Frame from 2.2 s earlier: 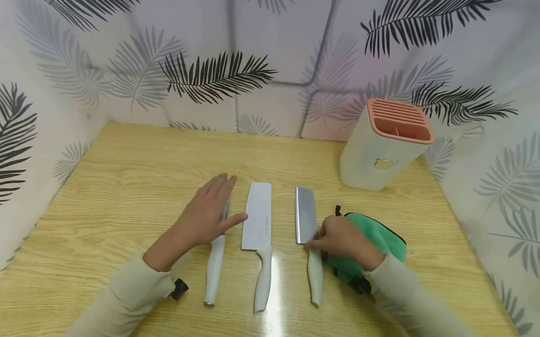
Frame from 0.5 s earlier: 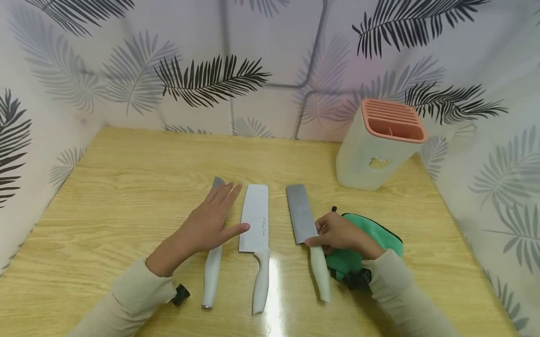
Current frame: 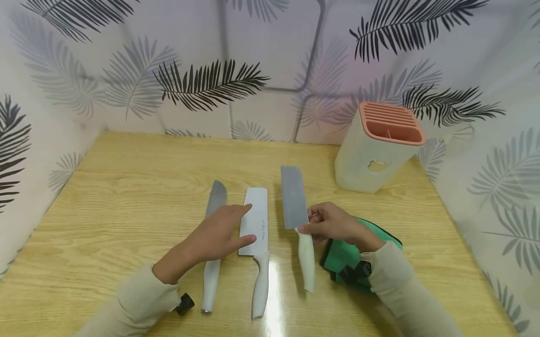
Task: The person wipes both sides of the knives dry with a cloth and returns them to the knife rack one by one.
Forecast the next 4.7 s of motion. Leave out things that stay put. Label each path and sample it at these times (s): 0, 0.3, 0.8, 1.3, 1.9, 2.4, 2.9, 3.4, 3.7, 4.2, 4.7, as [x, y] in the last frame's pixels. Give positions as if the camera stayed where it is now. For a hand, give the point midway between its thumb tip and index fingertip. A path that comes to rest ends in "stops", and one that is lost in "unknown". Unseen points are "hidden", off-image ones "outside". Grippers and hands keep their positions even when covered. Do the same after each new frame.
narrow steel cleaver with cream handle: [298, 223] [295, 216] [286, 206] [280, 205] [280, 206] stops
green cloth with black trim: [361, 254] [361, 254] [361, 254] [361, 254] [361, 254] [361, 254] [361, 253] [360, 256] [362, 257] [359, 227] [321, 198]
left hand: [255, 217] [259, 221] [275, 228] [285, 232] [285, 239] [285, 238] stops
right hand: [306, 223] [302, 217] [291, 211] [286, 210] [288, 206] [326, 216] [348, 237] [347, 244] [349, 242] [353, 215] [321, 187]

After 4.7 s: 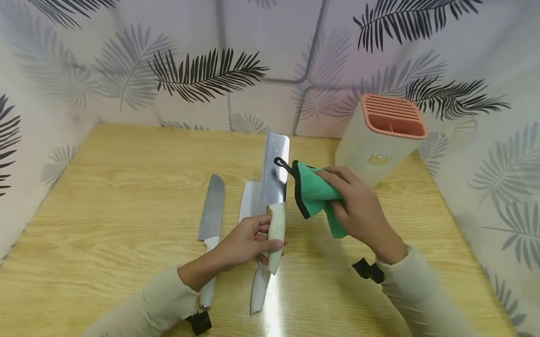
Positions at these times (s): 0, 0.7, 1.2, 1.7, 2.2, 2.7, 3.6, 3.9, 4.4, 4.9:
narrow steel cleaver with cream handle: [275, 200] [276, 200] [284, 204] [280, 194] [279, 193] [282, 198] [285, 204] [278, 195] [283, 204] [278, 188]
green cloth with black trim: [322, 195] [275, 198] [285, 169] [275, 176] [274, 178] [283, 156] [290, 157] [274, 185] [293, 150] [278, 181]
left hand: [283, 230] [284, 231] [290, 236] [287, 226] [286, 224] [289, 229] [288, 234] [284, 225] [285, 234] [284, 213]
right hand: [321, 182] [277, 195] [290, 166] [282, 175] [281, 180] [287, 163] [292, 160] [282, 185] [296, 152] [283, 182]

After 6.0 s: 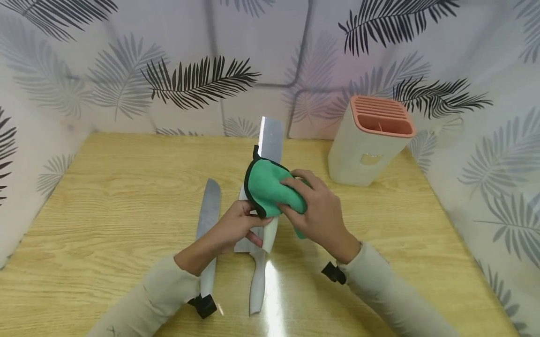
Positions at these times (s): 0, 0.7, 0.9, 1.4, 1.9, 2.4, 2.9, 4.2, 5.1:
narrow steel cleaver with cream handle: [270, 183] [261, 176] [264, 176] [255, 171] [255, 167] [261, 174] [251, 159] [271, 183] [274, 188]
green cloth with black trim: [275, 189] [284, 218] [281, 203] [279, 224] [274, 209] [273, 201] [270, 199] [277, 202] [281, 189]
left hand: [274, 211] [271, 204] [270, 208] [265, 198] [265, 195] [268, 204] [262, 188] [271, 216] [277, 216]
right hand: [280, 191] [285, 210] [282, 195] [280, 212] [271, 202] [273, 195] [273, 204] [278, 196] [284, 185]

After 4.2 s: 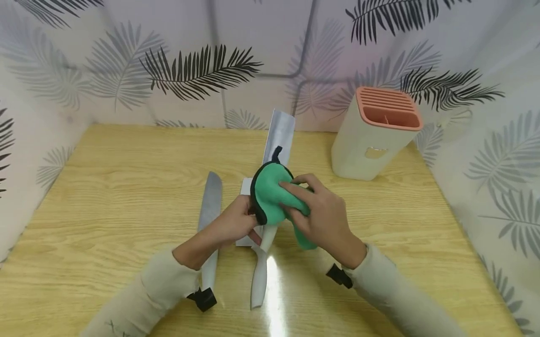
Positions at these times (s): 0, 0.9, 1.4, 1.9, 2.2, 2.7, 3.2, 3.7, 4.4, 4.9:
narrow steel cleaver with cream handle: [274, 178] [277, 182] [280, 187] [283, 192] [289, 197] [284, 188] [291, 205] [282, 183] [287, 198] [270, 177]
green cloth with black trim: [280, 197] [284, 183] [302, 173] [299, 189] [309, 168] [300, 187] [310, 158] [298, 186] [306, 167] [292, 178]
left hand: [274, 211] [280, 211] [287, 214] [288, 219] [289, 225] [290, 216] [293, 234] [287, 211] [290, 226] [282, 204]
right hand: [281, 191] [287, 180] [299, 162] [299, 182] [310, 162] [298, 174] [311, 151] [295, 171] [303, 157] [287, 176]

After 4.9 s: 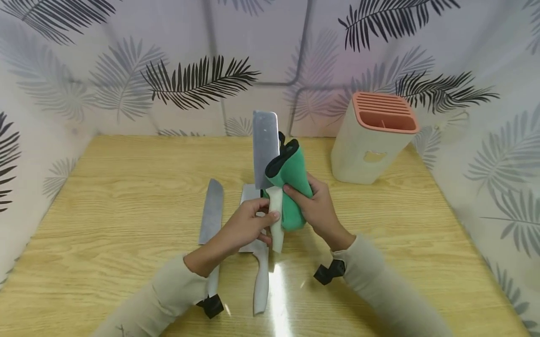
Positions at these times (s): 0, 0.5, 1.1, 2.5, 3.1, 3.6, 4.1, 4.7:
narrow steel cleaver with cream handle: [269, 182] [270, 174] [268, 170] [270, 170] [263, 163] [260, 160] [263, 162] [277, 176]
green cloth with black trim: [290, 183] [294, 197] [286, 212] [291, 201] [270, 237] [268, 245] [270, 245] [293, 218]
left hand: [281, 209] [283, 203] [274, 198] [277, 198] [269, 188] [270, 188] [273, 190] [281, 202]
right hand: [286, 180] [290, 193] [284, 205] [288, 196] [280, 230] [276, 235] [282, 237] [296, 207]

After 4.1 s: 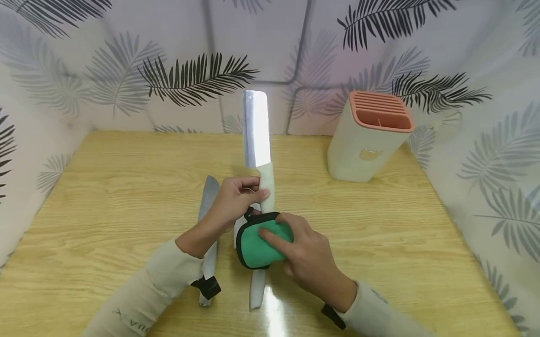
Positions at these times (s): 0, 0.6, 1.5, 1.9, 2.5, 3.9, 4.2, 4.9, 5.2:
narrow steel cleaver with cream handle: [260, 160] [274, 173] [271, 174] [272, 177] [277, 183] [292, 176] [297, 172] [301, 176] [302, 182]
green cloth with black trim: [267, 242] [290, 215] [320, 228] [321, 238] [332, 242] stops
left hand: [270, 187] [278, 199] [276, 198] [277, 199] [284, 202] [281, 200] [280, 200] [269, 194] [265, 189]
right hand: [278, 234] [293, 204] [325, 216] [314, 223] [286, 187] [297, 180] [302, 175] [306, 174] [307, 181]

